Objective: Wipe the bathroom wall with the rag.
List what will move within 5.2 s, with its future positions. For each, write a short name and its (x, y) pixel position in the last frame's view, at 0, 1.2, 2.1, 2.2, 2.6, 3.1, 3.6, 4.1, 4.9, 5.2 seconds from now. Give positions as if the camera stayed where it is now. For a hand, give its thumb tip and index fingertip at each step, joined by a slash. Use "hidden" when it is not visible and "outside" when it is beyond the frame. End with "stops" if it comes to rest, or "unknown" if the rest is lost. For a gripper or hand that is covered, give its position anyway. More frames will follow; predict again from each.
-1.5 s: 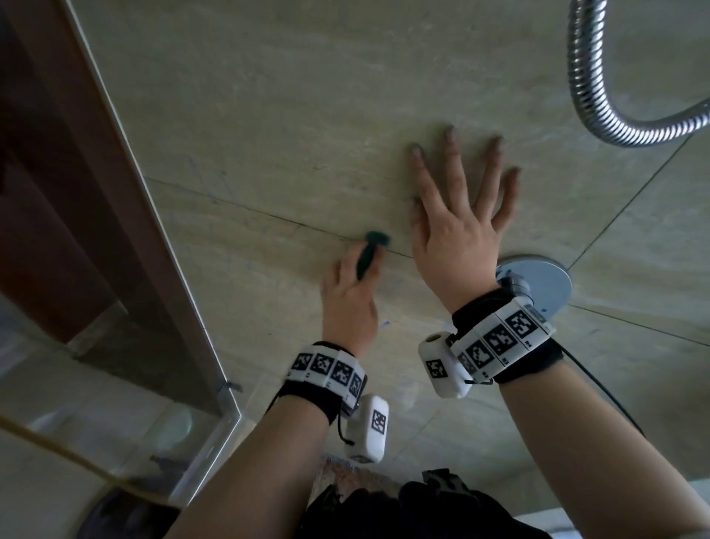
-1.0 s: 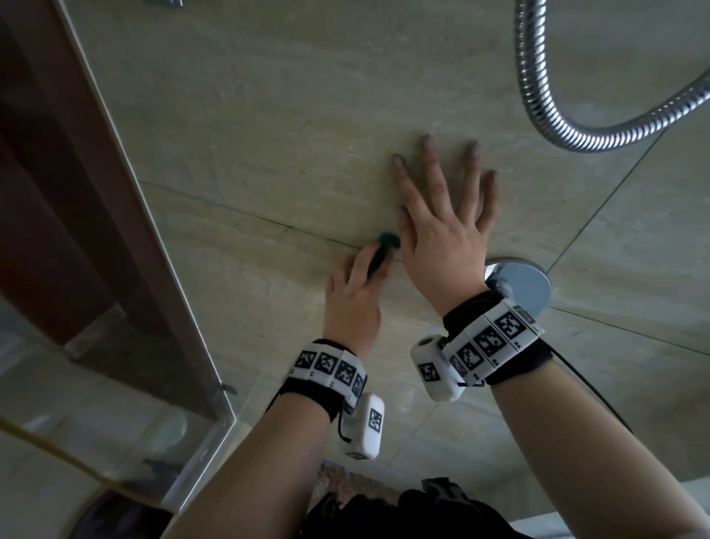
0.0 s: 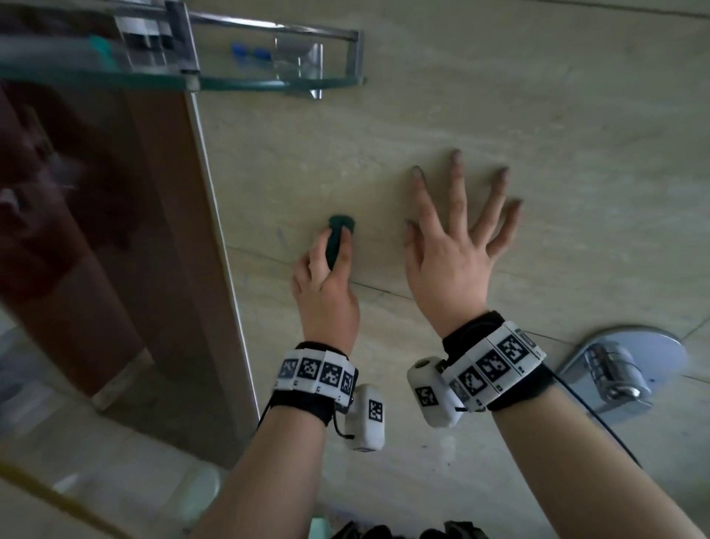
dark green rag: (336, 238) (327, 262) (228, 203) (227, 208) (242, 263) (293, 264) (365, 301) (243, 246) (273, 324) (276, 286)
left hand: (333, 286)/(344, 236) (306, 307)/(335, 265) (236, 247)/(238, 199) (239, 249)/(234, 201) (262, 288)/(246, 250) (288, 310)/(301, 265) (330, 331)/(371, 300) (254, 284)/(250, 241) (253, 315)/(238, 300) (265, 284)/(249, 255)
right hand: (414, 220)/(423, 171) (366, 221)/(379, 174) (364, 221)/(378, 177) (364, 220)/(378, 177) (365, 222)/(376, 180) (366, 223)/(375, 181) (366, 228)/(376, 185) (364, 232)/(368, 187) (299, 232)/(299, 188) (298, 232)/(299, 190)

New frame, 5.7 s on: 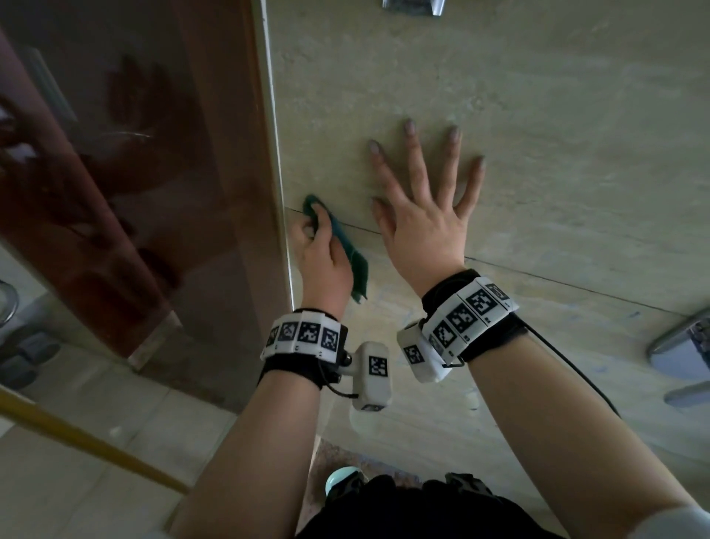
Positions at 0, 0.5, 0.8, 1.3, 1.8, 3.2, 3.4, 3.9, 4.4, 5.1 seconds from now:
dark green rag: (343, 241) (349, 254) (359, 302) (350, 279) (375, 288) (450, 280) (442, 307) (468, 324) (494, 318) (568, 287)
left hand: (328, 240)/(317, 208) (337, 249)/(325, 222) (343, 295)/(330, 273) (334, 274)/(316, 250) (362, 285)/(345, 256) (437, 277)/(411, 252) (427, 298)/(406, 282) (453, 315)/(430, 299) (477, 309)/(452, 285) (552, 283)/(525, 243)
right hand: (378, 195)/(382, 144) (401, 197)/(411, 142) (406, 196)/(419, 142) (408, 198)/(417, 142) (443, 205)/(459, 148) (539, 231)/(560, 176) (552, 237)/(573, 180) (581, 239)/(615, 180) (582, 248)/(615, 189) (640, 254)/(683, 193)

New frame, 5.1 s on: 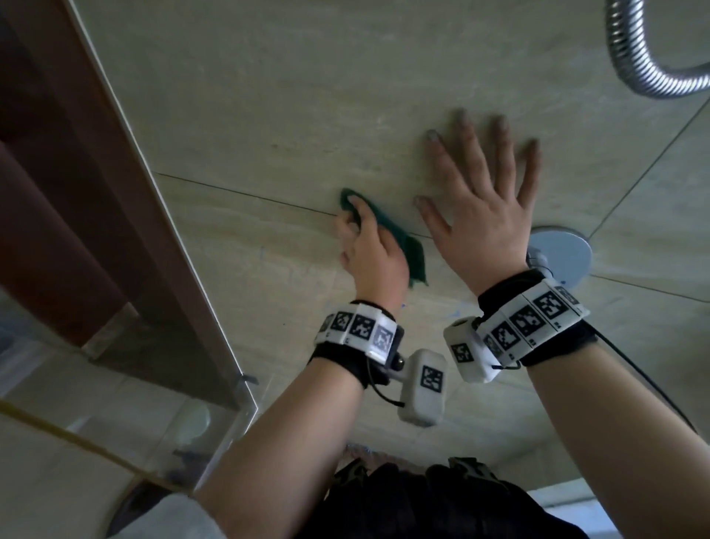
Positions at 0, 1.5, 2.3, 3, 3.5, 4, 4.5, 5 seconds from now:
dark green rag: (392, 231) (426, 248) (375, 226) (391, 261) (402, 238) (388, 243) (399, 235) (428, 243)
left hand: (375, 227)/(353, 192) (412, 246)/(388, 213) (368, 238)/(381, 206) (358, 284)/(397, 265) (365, 265)/(408, 245) (352, 265)/(400, 243) (365, 268)/(403, 244) (402, 262)/(442, 244)
right hand: (425, 192)/(442, 133) (455, 200)/(479, 142) (457, 203)/(484, 148) (455, 203)/(476, 157) (454, 205)/(474, 159) (454, 206)/(470, 160) (452, 207)/(467, 163) (471, 206)/(493, 157)

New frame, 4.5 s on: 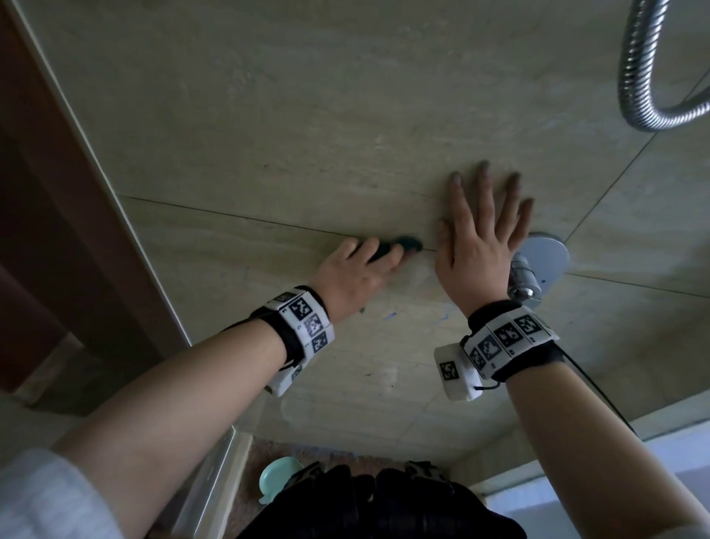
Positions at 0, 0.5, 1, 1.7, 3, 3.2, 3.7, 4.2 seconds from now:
dark green rag: (392, 247) (421, 253) (432, 272) (457, 251) (417, 302) (411, 284) (496, 283) (647, 324)
left hand: (361, 281)/(396, 255) (397, 273)/(434, 252) (397, 298)/(430, 279) (435, 272)/(456, 257) (417, 284)/(449, 261) (408, 265)/(420, 242) (491, 268)/(487, 247) (647, 298)/(646, 292)
right hand: (447, 219)/(459, 177) (465, 217)/(484, 172) (477, 213)/(489, 169) (484, 212)/(513, 165) (479, 243)/(471, 224) (455, 264)/(453, 253) (513, 286)/(524, 249) (611, 323)/(636, 291)

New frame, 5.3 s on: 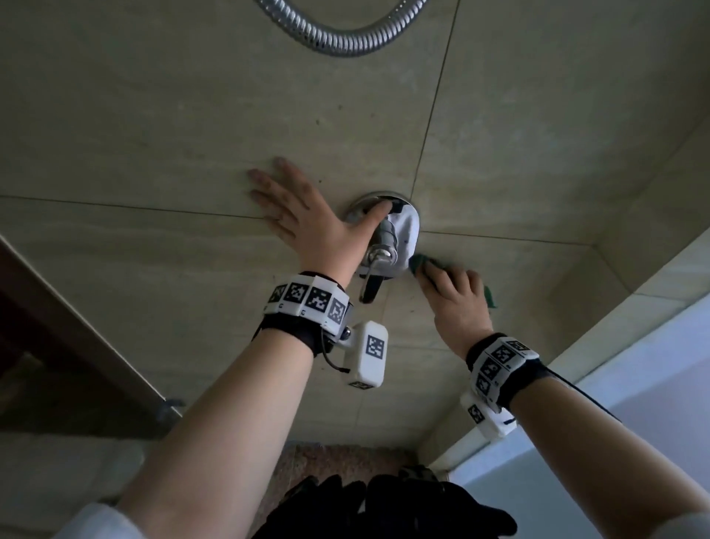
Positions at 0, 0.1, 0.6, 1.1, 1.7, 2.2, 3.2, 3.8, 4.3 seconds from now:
dark green rag: (440, 267) (438, 289) (466, 275) (457, 251) (558, 218) (509, 288) (574, 250) (573, 251) (515, 248)
left hand: (391, 200)/(278, 169) (392, 201)/(281, 169) (441, 200)/(376, 147) (440, 200)/(374, 148) (479, 207)/(450, 139) (485, 209)/(447, 141) (484, 209)/(449, 142) (483, 210)/(449, 142) (463, 213)/(438, 145)
right hand: (444, 296)/(420, 270) (440, 310)/(417, 287) (467, 295)/(444, 269) (452, 272)/(431, 246) (564, 265)/(553, 209) (522, 314)/(494, 283) (557, 295)/(558, 240) (557, 292)/(562, 242) (515, 290)/(499, 248)

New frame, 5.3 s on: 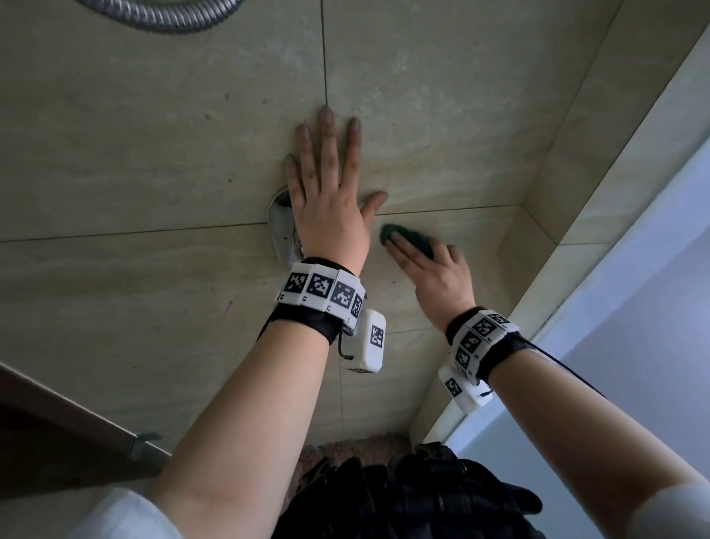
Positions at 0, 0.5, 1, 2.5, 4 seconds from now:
dark green rag: (409, 238) (303, 300) (268, 236) (165, 368) (93, 321)
left hand: (381, 193)/(345, 126) (252, 178)/(195, 129) (169, 198)/(109, 153) (60, 355)/(17, 324) outside
right hand: (428, 263)/(392, 240) (337, 321)/(291, 309) (278, 281)/(254, 243) (184, 399)/(153, 375) (115, 347)/(88, 318)

